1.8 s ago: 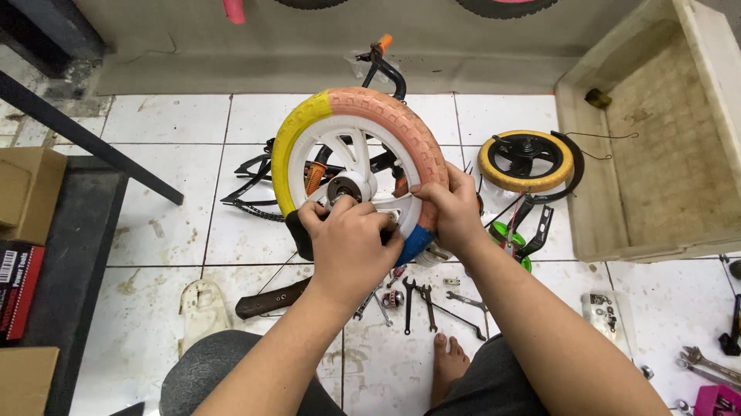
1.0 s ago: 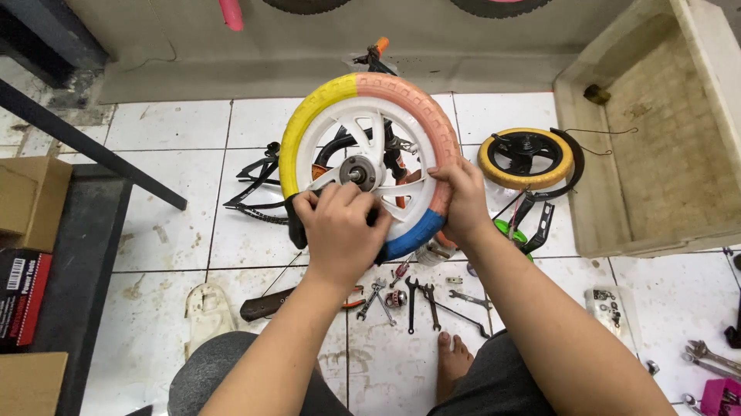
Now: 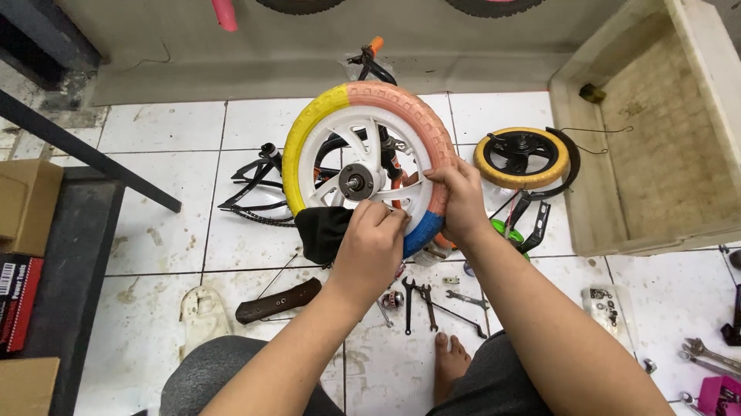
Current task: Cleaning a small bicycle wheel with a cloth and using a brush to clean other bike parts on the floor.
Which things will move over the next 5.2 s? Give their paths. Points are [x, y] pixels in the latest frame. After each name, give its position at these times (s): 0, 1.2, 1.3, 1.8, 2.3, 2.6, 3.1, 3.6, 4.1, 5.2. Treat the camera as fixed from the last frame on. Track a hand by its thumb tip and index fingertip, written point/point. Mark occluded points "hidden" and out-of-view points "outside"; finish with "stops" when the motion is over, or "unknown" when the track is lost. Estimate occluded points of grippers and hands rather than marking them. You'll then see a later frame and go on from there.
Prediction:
white wheel with yellow, pink and blue tire: [368, 171] [347, 131] [335, 134] [195, 158] [157, 230] [187, 222] [215, 218] [226, 233] [232, 249] [230, 255]
black cloth: [323, 232] [254, 259] [267, 268] [212, 295] [198, 324] [186, 338] [78, 352] [66, 349] [60, 358] [323, 308]
left hand: [405, 218]/[404, 216] [245, 180]/[259, 191] [268, 194]/[272, 192] [141, 236]/[159, 232] [118, 275]/[131, 285] [157, 255]/[161, 278] [159, 272]/[144, 284] [158, 277]/[141, 282] [156, 280]/[136, 284] [313, 274]/[309, 259]
right hand: [432, 172]/[428, 165] [425, 157]/[405, 148] [411, 162]/[393, 152] [301, 195]/[281, 193] [206, 251]/[247, 230] [222, 238]/[250, 236] [224, 239]/[267, 215] [237, 257]/[271, 232] [238, 269]/[272, 248] [325, 277]/[319, 286]

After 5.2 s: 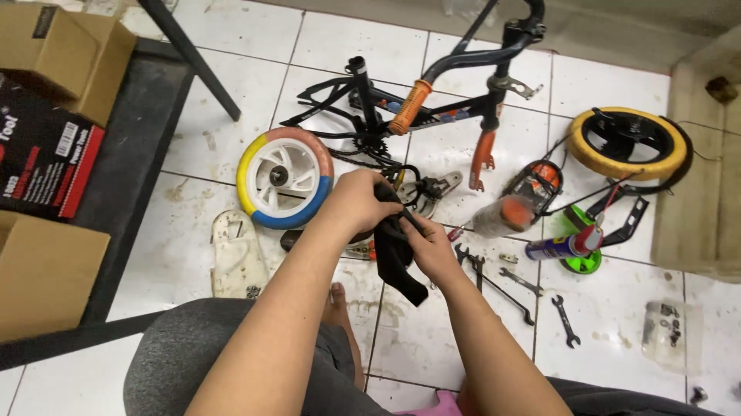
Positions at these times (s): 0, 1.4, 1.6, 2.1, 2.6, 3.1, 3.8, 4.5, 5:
black cloth: [395, 248] [560, 203] [557, 193] [530, 200] [515, 220] [463, 221] [438, 218] [433, 222] [432, 222]
green training wheel with black bracket: [582, 257] [582, 257] [582, 257] [582, 257] [582, 257] [578, 253] [580, 256] [598, 259] [647, 252]
left hand: [397, 208]/[391, 192] [608, 175]/[556, 149] [596, 173]/[565, 160] [569, 179]/[537, 160] [553, 208]/[514, 184] [485, 202]/[471, 195] [455, 207]/[441, 200] stops
right hand: [399, 217]/[390, 226] [579, 182]/[568, 164] [585, 161]/[571, 146] [646, 188]/[647, 175] [641, 238]/[642, 236] [584, 272]/[581, 261] [578, 281]/[567, 275] [579, 275]/[581, 277] [634, 238]/[635, 239]

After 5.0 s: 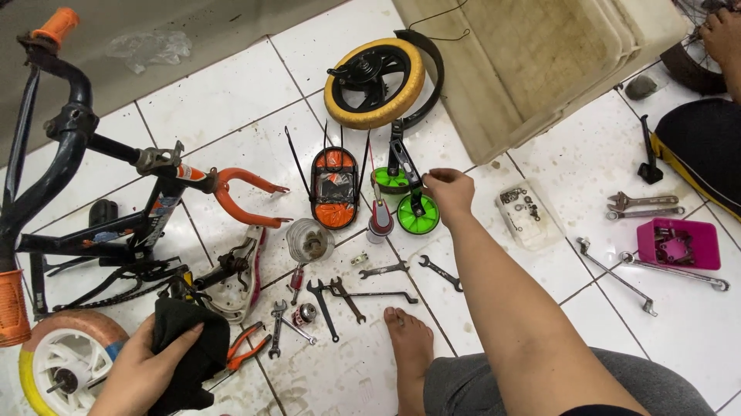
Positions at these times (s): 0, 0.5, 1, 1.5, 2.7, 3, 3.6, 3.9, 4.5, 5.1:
black cloth: [192, 350] [192, 350] [193, 345] [194, 342] [200, 335] [199, 338] [199, 338] [199, 339] [196, 344] [192, 348]
green training wheel with black bracket: [393, 179] [387, 177] [388, 179] [390, 185] [383, 180] [381, 179] [380, 180] [376, 179] [379, 194] [377, 195]
right hand: [424, 176]/[429, 173] [379, 188]/[379, 175] [390, 183]/[384, 178] [390, 195]/[386, 190] [394, 214]/[376, 194] [386, 212]/[367, 190] [391, 216]/[366, 192] [389, 220]/[361, 190] [393, 225]/[378, 207] [393, 210]/[384, 198]

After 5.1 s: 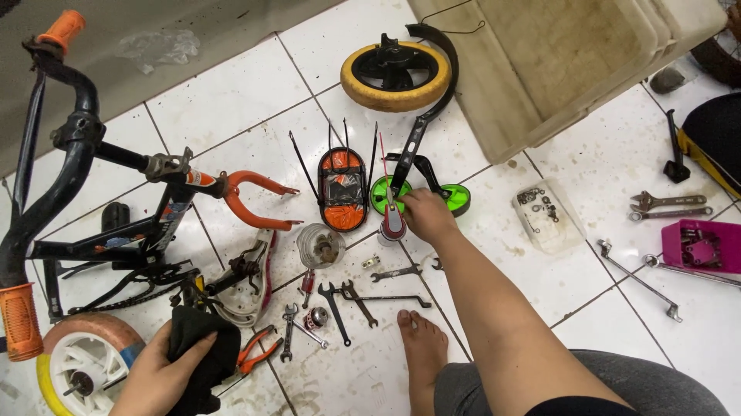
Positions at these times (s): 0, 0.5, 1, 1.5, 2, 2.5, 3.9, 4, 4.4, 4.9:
black cloth: [205, 355] [209, 355] [211, 354] [209, 362] [166, 387] [159, 410] [205, 391] [227, 387] [235, 394] [223, 390]
green training wheel with black bracket: [450, 200] [454, 210] [461, 230] [406, 249] hidden hidden hidden hidden hidden hidden
paintbrush with wooden handle: [324, 250] [324, 250] [324, 250] [324, 250] hidden hidden hidden hidden hidden [321, 234]
left hand: [213, 330]/[208, 324] [218, 332]/[211, 322] [220, 331]/[216, 319] [237, 349]/[204, 320] [178, 362]/[146, 306] [109, 346]/[143, 344] [207, 352]/[194, 326] [202, 339]/[209, 319] [204, 352]/[230, 334] [189, 347]/[205, 347]
right hand: [406, 211]/[397, 198] [426, 204]/[452, 189] [453, 194]/[465, 199] [431, 140]/[457, 129] [246, 304]/[253, 270] [224, 340]/[218, 296] [203, 337]/[212, 295] [200, 333]/[226, 289] [202, 327]/[256, 288] [304, 261]/[322, 242]

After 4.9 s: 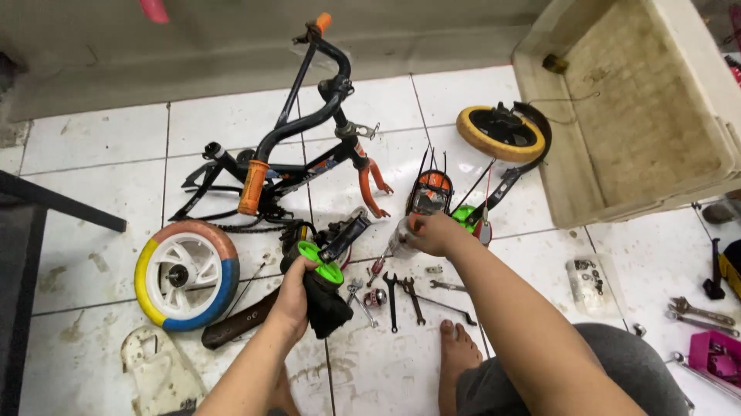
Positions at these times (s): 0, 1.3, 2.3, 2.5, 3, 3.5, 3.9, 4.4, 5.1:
black cloth: [326, 306] [326, 314] [326, 314] [326, 315] [325, 316] [325, 316] [326, 315] [326, 314] [340, 296]
green training wheel with black bracket: [320, 262] [322, 269] [323, 268] [322, 269] [322, 269] [322, 269] [322, 269] [322, 269] [327, 248]
paintbrush with wooden handle: [410, 228] [426, 213] [416, 222] [414, 222] [414, 222] [412, 221] [410, 227] [412, 219] [439, 151]
left hand: [314, 262]/[323, 268] [318, 267]/[326, 277] [327, 269]/[331, 275] [325, 271]/[329, 277] [327, 271]/[331, 278] [326, 271]/[329, 278] [326, 271]/[330, 279] [320, 268]/[327, 277] [330, 252]/[340, 255]
right hand: [403, 239]/[414, 232] [440, 192]/[441, 199] [414, 213]/[410, 209] [416, 225]/[414, 221] [413, 224]/[412, 219] [413, 224]/[416, 220] [408, 231]/[411, 229] [410, 222]/[413, 225] [472, 113]/[479, 120]

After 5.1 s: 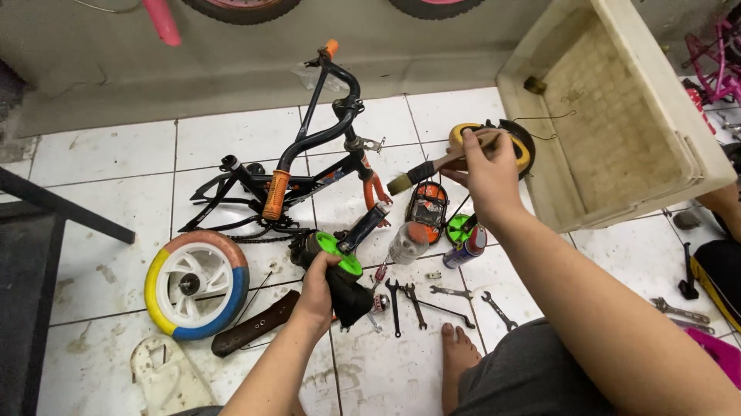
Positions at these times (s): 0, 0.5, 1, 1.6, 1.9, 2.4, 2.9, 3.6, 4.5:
black cloth: [350, 297] [354, 290] [353, 288] [356, 280] [356, 280] [358, 282] [355, 281] [358, 281] [348, 278]
green training wheel with black bracket: [337, 253] [328, 248] [324, 245] [329, 240] [332, 239] [332, 240] [331, 240] [328, 240] [312, 240]
paintbrush with wooden handle: [440, 163] [384, 181] [379, 182] [379, 183] [384, 181] [382, 187] [378, 197] [422, 159] [461, 135]
left hand: [341, 256]/[348, 259] [333, 256]/[340, 252] [328, 253]/[336, 248] [328, 253]/[337, 245] [333, 255]/[341, 245] [334, 256]/[340, 247] [341, 255]/[339, 251] [324, 256]/[333, 244] [290, 252]/[306, 230]
right hand: [468, 130]/[473, 136] [396, 151]/[404, 146] [386, 161]/[394, 150] [393, 158]/[400, 150] [399, 156]/[407, 150] [398, 163]/[406, 158] [384, 189]/[392, 179] [438, 130]/[449, 126] [478, 109]/[490, 110]

